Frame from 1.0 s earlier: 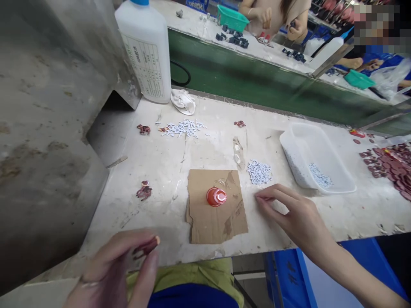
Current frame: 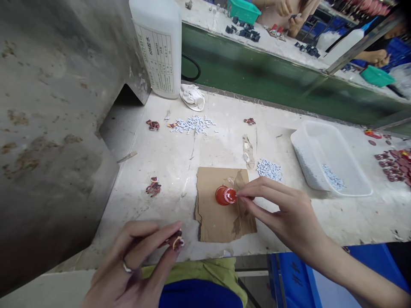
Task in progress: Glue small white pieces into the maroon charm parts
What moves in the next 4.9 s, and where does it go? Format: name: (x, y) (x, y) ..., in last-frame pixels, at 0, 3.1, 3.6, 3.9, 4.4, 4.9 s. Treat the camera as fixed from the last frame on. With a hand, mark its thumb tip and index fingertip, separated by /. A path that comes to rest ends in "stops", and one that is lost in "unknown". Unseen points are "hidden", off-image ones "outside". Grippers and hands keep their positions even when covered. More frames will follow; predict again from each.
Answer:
maroon charm part: (175, 240) (254, 129) stops
maroon charm part: hidden hidden hidden hidden (186, 228) (204, 237)
small white piece: hidden (261, 180) (260, 186) (258, 188) (236, 195) (238, 194)
right hand: (246, 198)/(238, 201) (270, 185)/(263, 184) (268, 191)/(262, 189) (265, 191)/(261, 193) (246, 197)/(238, 199) (249, 197)/(241, 200)

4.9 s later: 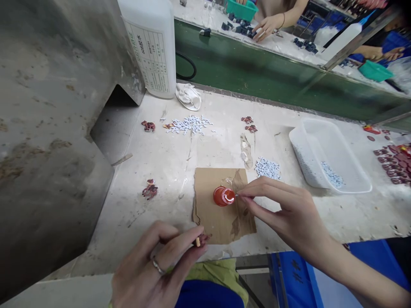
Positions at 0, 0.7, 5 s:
maroon charm part: (201, 240) (218, 243) (255, 134)
small white piece: (236, 195) (220, 238) hidden
left hand: (195, 241)/(204, 231) (209, 246)/(218, 236) (198, 248)/(199, 232)
right hand: (247, 198)/(239, 201) (225, 247)/(226, 251) (254, 201)/(249, 203)

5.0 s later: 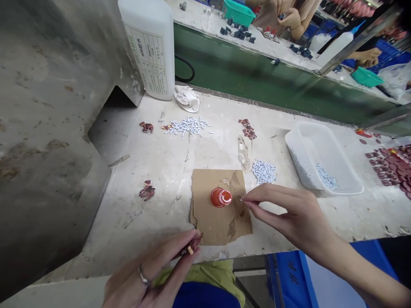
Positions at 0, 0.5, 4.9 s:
maroon charm part: (192, 246) (192, 239) (259, 119)
small white piece: (241, 200) (231, 197) hidden
left hand: (194, 249)/(196, 233) (193, 239)/(196, 227) unknown
right hand: (250, 202)/(246, 204) (241, 202)/(233, 201) (268, 185)/(259, 175)

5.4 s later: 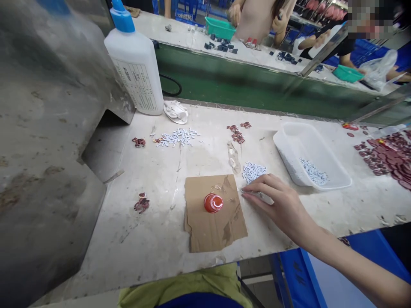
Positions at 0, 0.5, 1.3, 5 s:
maroon charm part: hidden (177, 246) (186, 240) (249, 135)
small white piece: (243, 192) (239, 196) (221, 204) hidden
right hand: (249, 194)/(244, 193) (247, 196)/(241, 197) (231, 203)/(222, 205) (264, 209)/(260, 207)

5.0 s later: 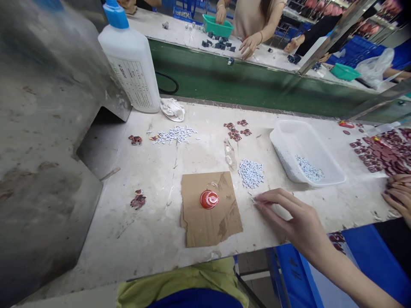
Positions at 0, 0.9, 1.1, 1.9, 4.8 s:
maroon charm part: hidden hidden (185, 237) (190, 238) (217, 127)
small white piece: (254, 200) (246, 196) (246, 198) (215, 199) hidden
right hand: (259, 205)/(255, 203) (261, 202)/(247, 199) (256, 203)/(249, 203) (225, 201)/(216, 202) (245, 167)/(241, 166)

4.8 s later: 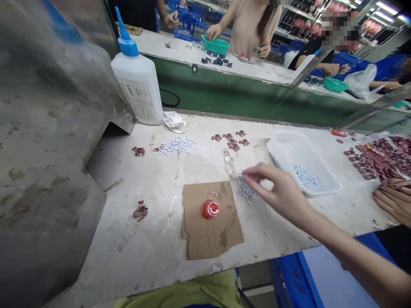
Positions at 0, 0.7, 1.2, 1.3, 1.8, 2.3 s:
maroon charm part: hidden hidden hidden (180, 254) (180, 242) (189, 240)
small white piece: hidden (249, 199) (248, 204) (240, 209) (218, 207) (219, 210)
right hand: (244, 177)/(241, 176) (262, 208)/(250, 202) (253, 207)/(251, 209) (245, 213)/(243, 214) (226, 210)/(219, 212) (229, 211)/(221, 213)

